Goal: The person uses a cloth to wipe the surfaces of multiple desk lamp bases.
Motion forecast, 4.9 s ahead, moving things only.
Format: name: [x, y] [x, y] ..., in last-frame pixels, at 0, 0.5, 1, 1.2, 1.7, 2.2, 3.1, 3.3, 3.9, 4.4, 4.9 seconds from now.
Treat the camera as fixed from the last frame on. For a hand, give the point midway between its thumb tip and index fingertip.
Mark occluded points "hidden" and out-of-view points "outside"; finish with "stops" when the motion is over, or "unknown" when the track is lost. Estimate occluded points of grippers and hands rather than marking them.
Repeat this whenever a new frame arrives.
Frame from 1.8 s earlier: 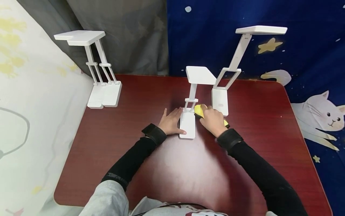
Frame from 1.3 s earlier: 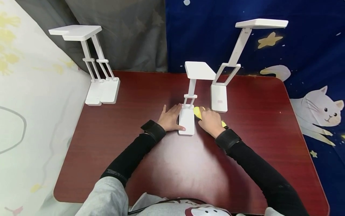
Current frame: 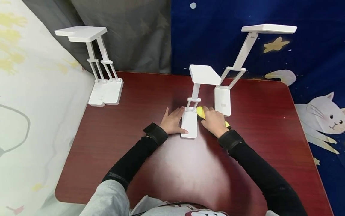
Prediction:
yellow cleaning cloth: [209, 116] [212, 128] [212, 141] [203, 148] [194, 145] [206, 146] [194, 144] [199, 146] [210, 146] [198, 146] [211, 145]
right hand: [207, 114] [207, 126] [206, 141] [197, 150] [187, 146] [199, 147] [187, 145] [192, 146] [202, 147] [192, 146] [205, 145]

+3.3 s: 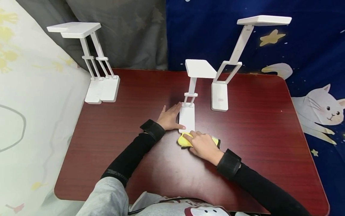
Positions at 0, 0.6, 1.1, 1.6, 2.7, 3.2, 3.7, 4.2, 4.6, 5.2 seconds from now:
yellow cleaning cloth: [196, 141] [208, 141] [196, 141] [209, 140] [209, 141] [208, 145] [203, 148] [207, 145] [207, 147] [206, 148]
small white folding desk lamp: [191, 95] [191, 95] [191, 95] [191, 95] [198, 69] stops
small white folding desk lamp: [102, 59] [102, 59] [102, 59] [102, 59] [102, 59] [102, 59] [102, 58] [103, 61] [116, 74] [155, 95]
right hand: [190, 141] [199, 142] [190, 141] [203, 140] [203, 141] [202, 145] [199, 148] [203, 146] [203, 147] [201, 149]

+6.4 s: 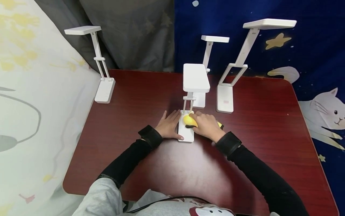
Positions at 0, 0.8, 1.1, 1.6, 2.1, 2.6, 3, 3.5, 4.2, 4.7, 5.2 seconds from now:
yellow cleaning cloth: [199, 122] [202, 146] [196, 122] [193, 126] [197, 139] [199, 124] [198, 129] [199, 148] [192, 124] [194, 135] [206, 133]
right hand: [195, 121] [196, 144] [190, 124] [188, 125] [191, 140] [195, 124] [194, 128] [195, 148] [187, 122] [187, 136] [201, 133]

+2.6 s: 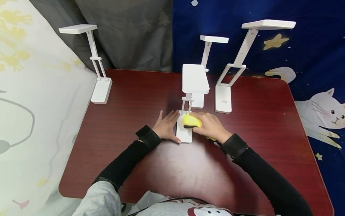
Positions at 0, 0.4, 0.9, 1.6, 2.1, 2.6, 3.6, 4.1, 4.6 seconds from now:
yellow cleaning cloth: [198, 124] [197, 129] [199, 148] [191, 124] [193, 136] [206, 134] [208, 132] [209, 140] [207, 118]
right hand: [194, 125] [193, 129] [194, 148] [185, 122] [186, 136] [200, 134] [201, 132] [204, 140] [202, 116]

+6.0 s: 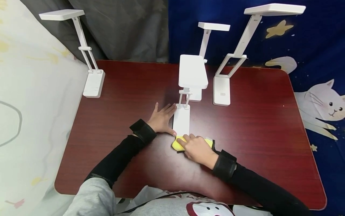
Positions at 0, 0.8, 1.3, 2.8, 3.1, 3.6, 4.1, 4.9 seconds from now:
yellow cleaning cloth: [191, 144] [185, 147] [191, 144] [195, 131] [196, 153] [189, 115] [189, 127] [202, 139]
small white folding desk lamp: [185, 92] [185, 92] [185, 92] [185, 92] [185, 92] [185, 92] [185, 92] [172, 88]
right hand: [184, 145] [180, 148] [184, 145] [190, 131] [191, 147] [183, 113] [183, 127] [197, 138]

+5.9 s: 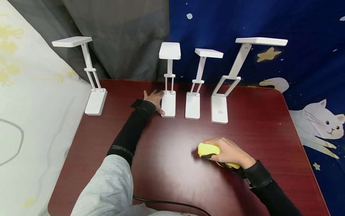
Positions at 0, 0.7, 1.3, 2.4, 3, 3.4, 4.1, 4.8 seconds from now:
yellow cleaning cloth: [215, 154] [214, 155] [211, 157] [217, 159] [193, 131] [192, 138] [192, 144] [184, 144]
small white folding desk lamp: [90, 70] [89, 69] [99, 86] [180, 107] stops
left hand: [167, 103] [102, 103] [115, 122] [182, 148] [176, 139] stops
right hand: [209, 152] [209, 153] [205, 155] [212, 156] [188, 130] [187, 137] [186, 144] [178, 145]

